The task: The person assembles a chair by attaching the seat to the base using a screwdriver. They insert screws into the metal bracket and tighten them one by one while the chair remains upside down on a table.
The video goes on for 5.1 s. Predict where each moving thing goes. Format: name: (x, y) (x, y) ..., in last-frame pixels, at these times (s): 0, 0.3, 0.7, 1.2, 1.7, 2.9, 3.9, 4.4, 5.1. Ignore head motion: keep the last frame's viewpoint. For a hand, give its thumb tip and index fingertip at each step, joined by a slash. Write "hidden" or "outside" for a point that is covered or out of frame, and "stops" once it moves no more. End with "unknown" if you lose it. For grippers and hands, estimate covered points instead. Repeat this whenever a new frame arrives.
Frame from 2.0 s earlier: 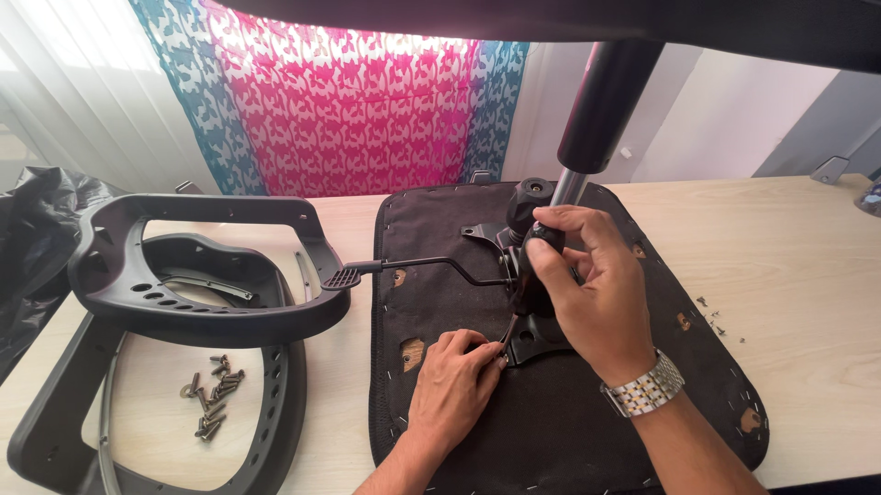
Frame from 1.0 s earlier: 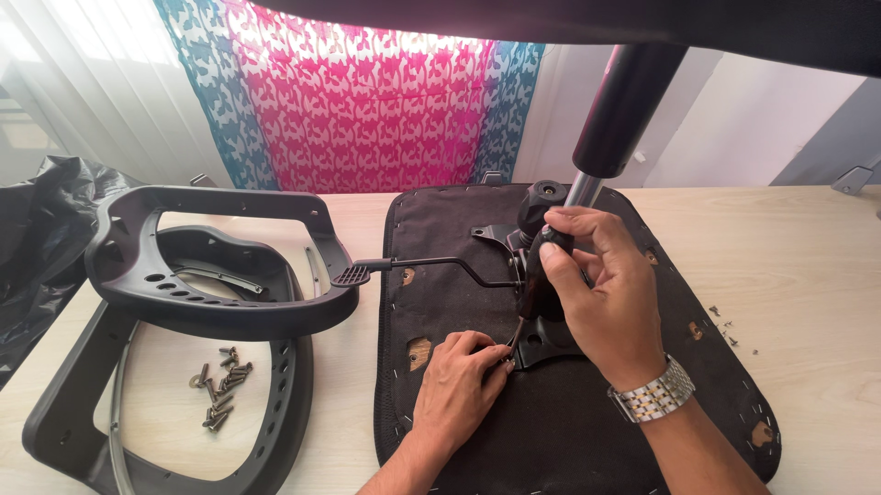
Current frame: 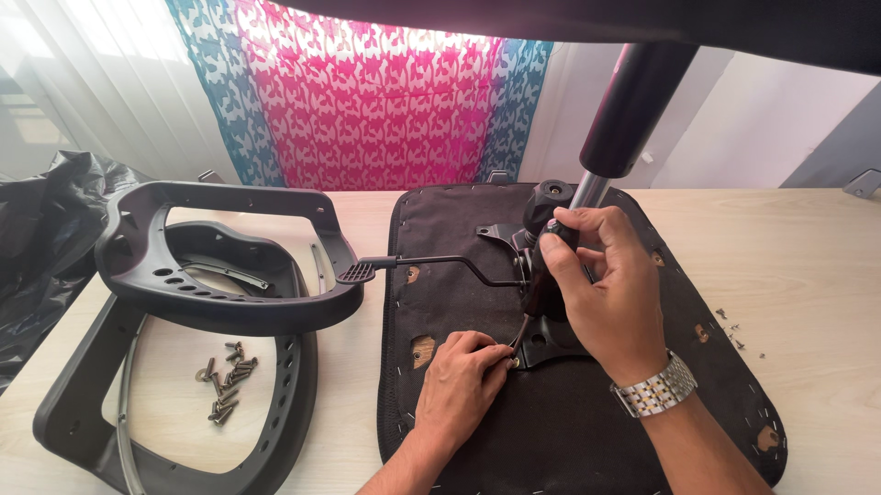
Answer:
right hand: (545, 239)/(555, 217) (539, 247)/(553, 224) (549, 240)/(556, 219) (545, 246)/(560, 227) (545, 246)/(556, 221) (551, 252)/(558, 219) (531, 275)/(538, 236) (546, 272)/(556, 231) (542, 262)/(553, 224)

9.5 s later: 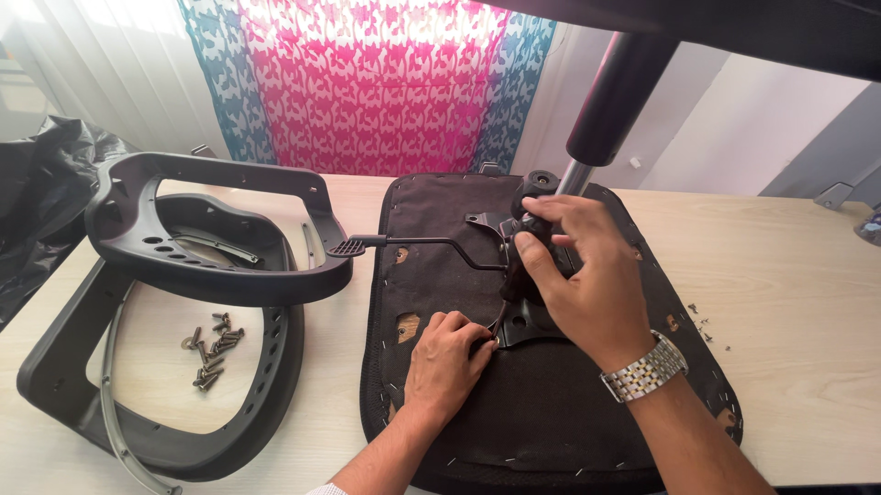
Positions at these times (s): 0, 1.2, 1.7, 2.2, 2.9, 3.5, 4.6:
right hand: (517, 239)/(527, 204) (513, 224)/(525, 196) (501, 246)/(516, 196) (503, 250)/(514, 201) (514, 240)/(522, 196) (502, 256)/(524, 205) (515, 248)/(539, 200)

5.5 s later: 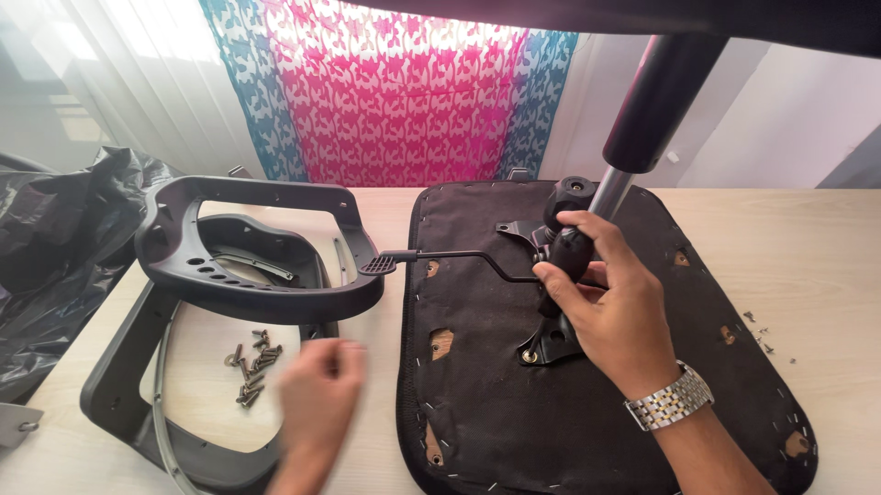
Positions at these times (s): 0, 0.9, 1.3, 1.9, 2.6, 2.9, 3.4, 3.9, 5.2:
black-handled screwdriver: (555, 290) (576, 300) (596, 319) (539, 377) (524, 373) stops
flat metal washer: (230, 360) (232, 364) (238, 366) (251, 338) (307, 370) (296, 365) (311, 365) (337, 371) (451, 396)
dark metal screw: hidden hidden hidden hidden hidden hidden hidden (264, 341) (475, 383)
left hand: (351, 346)/(349, 352) (238, 365)/(234, 357) (242, 366)/(227, 364) (258, 347)/(252, 344) (354, 372)/(369, 376) (294, 362)/(297, 355) (264, 370)/(260, 360) (263, 363)/(265, 358) (485, 386)/(479, 381)
right hand: (542, 267)/(563, 216) (587, 261)/(617, 217) (647, 286)/(679, 288) (561, 398)/(612, 384) (362, 366)/(360, 358) (361, 359)/(363, 366) (373, 364)/(375, 367) (393, 366)/(396, 370) (490, 382)/(486, 377)

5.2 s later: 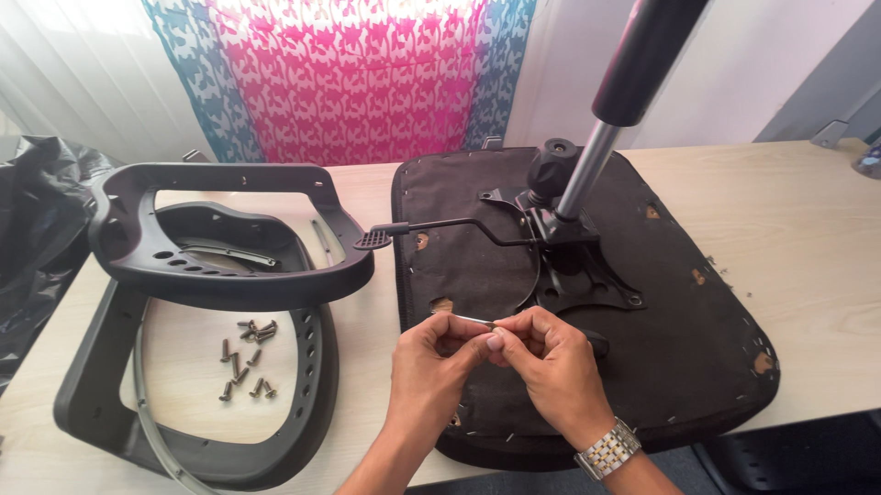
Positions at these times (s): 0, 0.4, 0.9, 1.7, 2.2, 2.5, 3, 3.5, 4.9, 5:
flat metal washer: (493, 337) (547, 337) (639, 315) (638, 295) stops
dark metal screw: (487, 336) (544, 336) (641, 317) (637, 298) (630, 299) (632, 302) (629, 299) (633, 301) stops
left hand: (498, 337)/(490, 334) (554, 335)/(540, 336) (625, 324)/(626, 320) (598, 335)/(584, 329) (588, 325)/(577, 327) (591, 314)/(580, 318) (588, 314)/(578, 319) (592, 320)/(581, 325) (630, 326)/(632, 292) (632, 325)/(629, 294)
right hand: (498, 334)/(493, 331) (550, 338)/(536, 334) (648, 317)/(632, 316) (646, 295)/(636, 300) (638, 293)/(633, 302) (635, 298)/(634, 302) (631, 295)/(639, 299) (630, 302)/(636, 297) (659, 300)/(652, 294) (655, 293)/(645, 286)

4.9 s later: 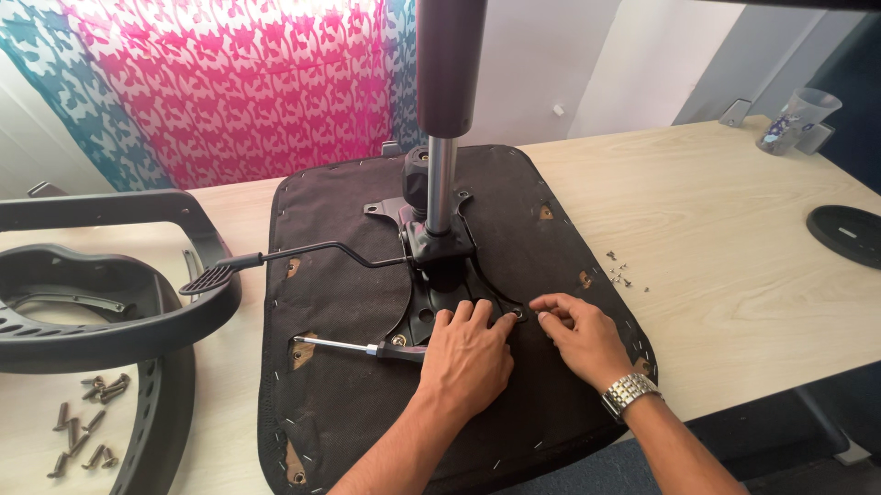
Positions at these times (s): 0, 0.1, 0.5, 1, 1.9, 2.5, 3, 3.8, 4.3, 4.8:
flat metal washer: (519, 313) (519, 313) (518, 312) (517, 311) (515, 307) (405, 334) (392, 335) (225, 391) (134, 422) (134, 422)
dark metal screw: (519, 313) (519, 313) (518, 312) (517, 311) (514, 305) (401, 336) (385, 337) (358, 336) (339, 338) (342, 341)
left hand: (504, 351)/(507, 313) (504, 350)/(502, 315) (493, 356)/(490, 335) (495, 356)/(490, 338) (493, 353)/(486, 332) (393, 349)/(397, 333) (375, 349)/(377, 329) (141, 392)/(136, 381) (113, 411)/(105, 414) (85, 407)/(76, 414)
right hand: (541, 316)/(538, 309) (537, 308)/(530, 300) (520, 302)/(522, 299) (521, 298)/(522, 298) (516, 304)/(515, 298) (416, 330)/(405, 322) (392, 325)/(394, 319) (363, 329)/(363, 324) (341, 336)/(342, 330) (343, 334)/(345, 336)

